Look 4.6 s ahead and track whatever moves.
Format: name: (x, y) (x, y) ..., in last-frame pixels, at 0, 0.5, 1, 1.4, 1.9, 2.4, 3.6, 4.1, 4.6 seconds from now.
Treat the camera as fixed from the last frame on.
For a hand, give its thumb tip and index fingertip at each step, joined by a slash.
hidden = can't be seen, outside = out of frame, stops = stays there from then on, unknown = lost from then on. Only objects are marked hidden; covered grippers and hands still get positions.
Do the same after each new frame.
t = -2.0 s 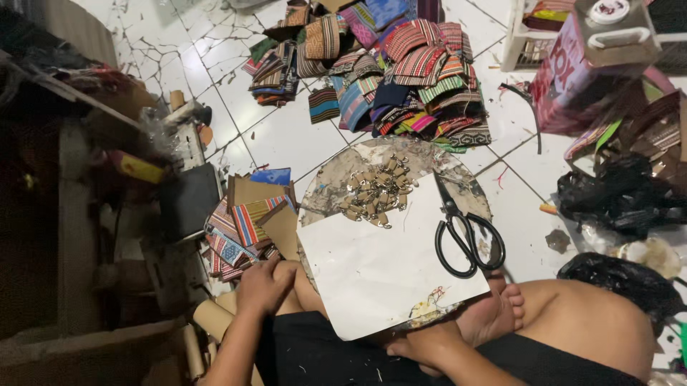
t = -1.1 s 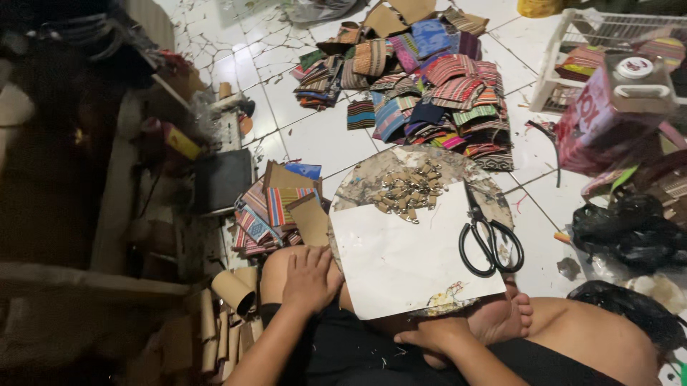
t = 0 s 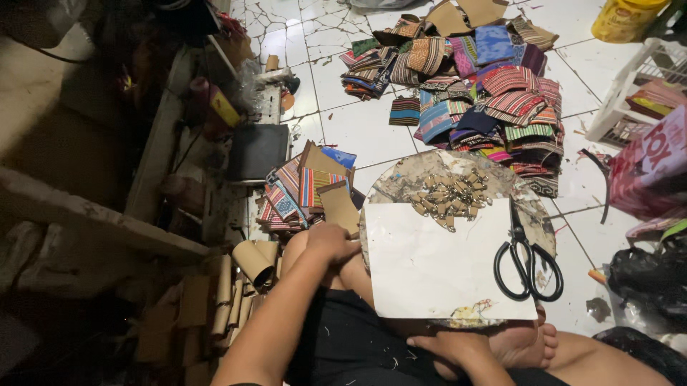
striped woven pouch panel with tan backing: (340, 208) (340, 208) (340, 208) (340, 208) (340, 208) (340, 208) (335, 208) (338, 203) (324, 200)
left hand: (363, 242)/(345, 245) (357, 235)/(340, 238) (356, 230)/(344, 238) (358, 230)/(350, 237) (359, 233)/(351, 236) (359, 233)/(352, 236) (319, 201)/(312, 199) (324, 191)/(324, 202) (301, 202)/(307, 203)
right hand: (408, 340)/(440, 321) (412, 334)/(430, 303) (410, 339)/(429, 301) (406, 369)/(401, 328) (626, 241)/(614, 257) (583, 246)/(578, 259) (556, 264)/(559, 263) (551, 261)/(551, 258) (547, 246)/(546, 250)

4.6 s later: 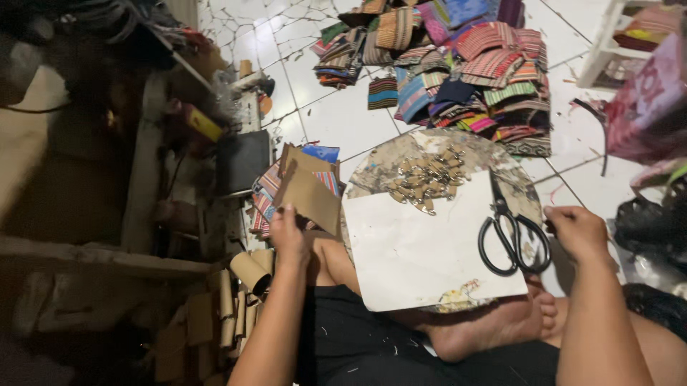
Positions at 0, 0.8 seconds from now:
striped woven pouch panel with tan backing: (310, 199) (409, 270)
left hand: (288, 206)/(294, 206) (380, 292)/(378, 274)

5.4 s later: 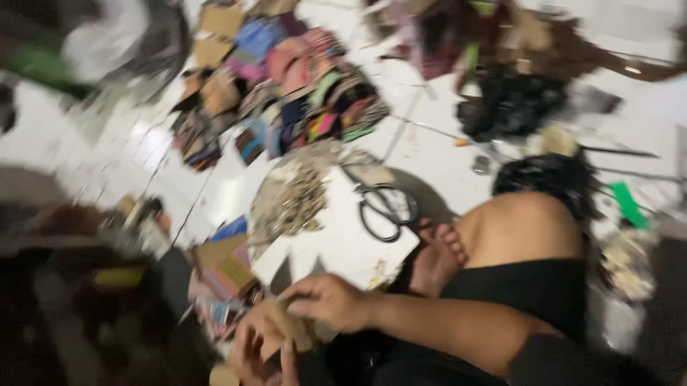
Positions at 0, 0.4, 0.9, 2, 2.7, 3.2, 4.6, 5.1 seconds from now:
striped woven pouch panel with tan backing: (290, 327) (304, 350) (294, 367) (287, 332) (297, 345) (316, 349) (338, 384) (333, 385)
left hand: (286, 339)/(244, 330) outside/(285, 302) outside/(293, 324) (314, 338)/(287, 312) (266, 337)/(279, 322) (290, 330)/(294, 321) (315, 363)/(318, 358) (312, 364)/(312, 355)
right hand: (291, 307)/(279, 299) (312, 332)/(295, 329) (310, 334)/(294, 329) (293, 318)/(283, 304) (289, 317)/(281, 315) (303, 319)/(294, 316) (319, 358)/(295, 350) (314, 353)/(290, 341)

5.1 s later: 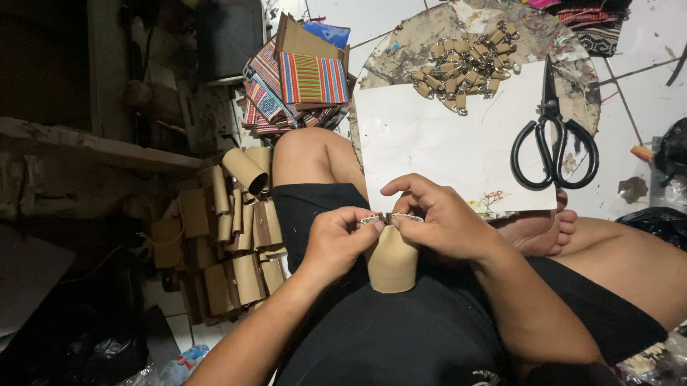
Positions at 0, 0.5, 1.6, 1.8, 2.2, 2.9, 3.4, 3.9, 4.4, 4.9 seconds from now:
striped woven pouch panel with tan backing: (392, 258) (393, 260) (395, 260) (396, 259) (407, 242) (400, 198) (420, 174) (426, 184) (421, 217) (427, 216)
metal zipper slider with tan pull tab: hidden hidden hidden hidden hidden (462, 109) (487, 114) (480, 143) (464, 157) hidden
left hand: (380, 227)/(379, 219) (381, 226)/(380, 221) (384, 223)/(382, 221) (384, 222)/(382, 220) (395, 208)/(393, 206) (386, 176)/(385, 174) (398, 163)/(396, 158) (400, 156)/(404, 146) (417, 175)/(415, 165) (415, 177)/(420, 170)
right hand: (399, 223)/(384, 195) (399, 224)/(384, 195) (405, 220)/(384, 187) (405, 218)/(385, 189) (411, 206)/(398, 178) (465, 118)/(472, 112) (491, 123)/(495, 102) (484, 131)/(479, 114) (453, 169)/(455, 144) (454, 171)/(444, 163)

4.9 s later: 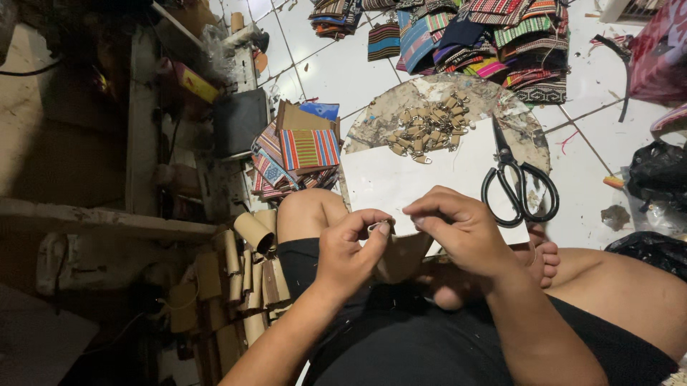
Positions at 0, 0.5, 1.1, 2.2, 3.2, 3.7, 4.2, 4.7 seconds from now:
striped woven pouch panel with tan backing: (399, 257) (400, 260) (400, 262) (375, 275) (397, 259) (395, 260) (395, 265) (397, 266)
metal zipper slider with tan pull tab: hidden hidden hidden hidden (406, 209) (398, 215) (394, 221) (393, 224)
left hand: (385, 225)/(389, 219) (393, 226)/(396, 219) (397, 230)/(398, 226) (366, 232)/(367, 232) (379, 222)/(377, 216) (382, 224)/(380, 225) (385, 228)/(381, 228) (386, 230)/(380, 233)
right hand: (415, 217)/(405, 211) (405, 223)/(396, 220) (404, 225)/(400, 228) (397, 227)/(393, 230) (405, 215)/(403, 198) (400, 220)/(395, 209) (396, 227)/(393, 210) (394, 231)/(392, 215)

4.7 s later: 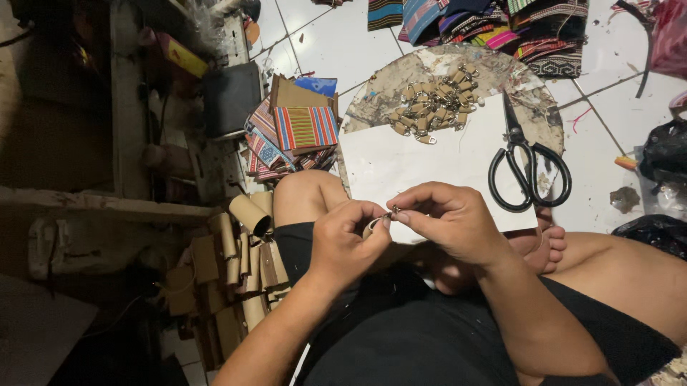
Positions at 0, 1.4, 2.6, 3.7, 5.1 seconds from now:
striped woven pouch panel with tan backing: (400, 255) (399, 252) (392, 251) (376, 248) (399, 263)
metal zipper slider with tan pull tab: (396, 211) (394, 213) (375, 209) (351, 223) (387, 237)
left hand: (388, 218)/(383, 221) (388, 215)/(386, 214) (369, 207)/(368, 205) (345, 221)/(344, 213) (379, 228)/(382, 226)
right hand: (397, 218)/(395, 202) (398, 218)/(393, 205) (389, 229)/(383, 216) (422, 212)/(407, 199) (403, 240)/(396, 211)

